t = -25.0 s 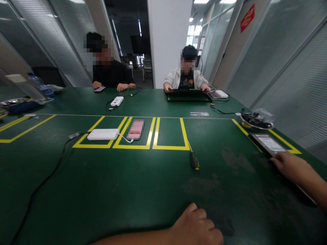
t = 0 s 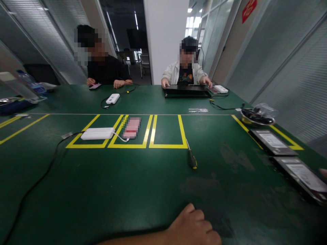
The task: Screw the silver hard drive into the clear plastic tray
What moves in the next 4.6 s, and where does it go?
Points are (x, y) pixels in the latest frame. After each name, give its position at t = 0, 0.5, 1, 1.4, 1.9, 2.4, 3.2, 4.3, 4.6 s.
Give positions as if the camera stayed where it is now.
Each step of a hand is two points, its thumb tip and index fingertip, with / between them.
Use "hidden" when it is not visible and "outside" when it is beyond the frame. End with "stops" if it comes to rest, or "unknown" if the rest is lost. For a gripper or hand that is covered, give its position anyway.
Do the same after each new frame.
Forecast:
silver hard drive with white label: (272, 142) (271, 140) (236, 161) (195, 186) (178, 194) (173, 193) (168, 187) stops
left hand: outside/(209, 241) outside/(208, 237) (221, 238)/(211, 204) (183, 185)/(178, 171) (173, 182)/(172, 172) (167, 181)/(163, 180) (161, 177)/(155, 162) (159, 175)/(156, 161) (159, 173)/(157, 160)

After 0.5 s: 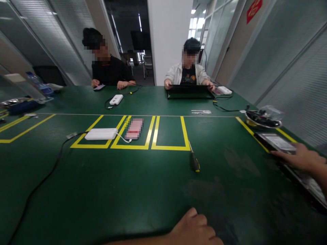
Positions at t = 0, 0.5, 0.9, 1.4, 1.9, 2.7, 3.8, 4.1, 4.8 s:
silver hard drive with white label: (278, 144) (242, 166) (199, 191) (181, 198) (175, 197) (171, 190) stops
left hand: outside/(212, 244) outside/(215, 209) (186, 188)/(181, 174) (176, 185)/(174, 175) (170, 184)/(166, 183) (163, 180)/(158, 164) (161, 177)/(159, 163) stops

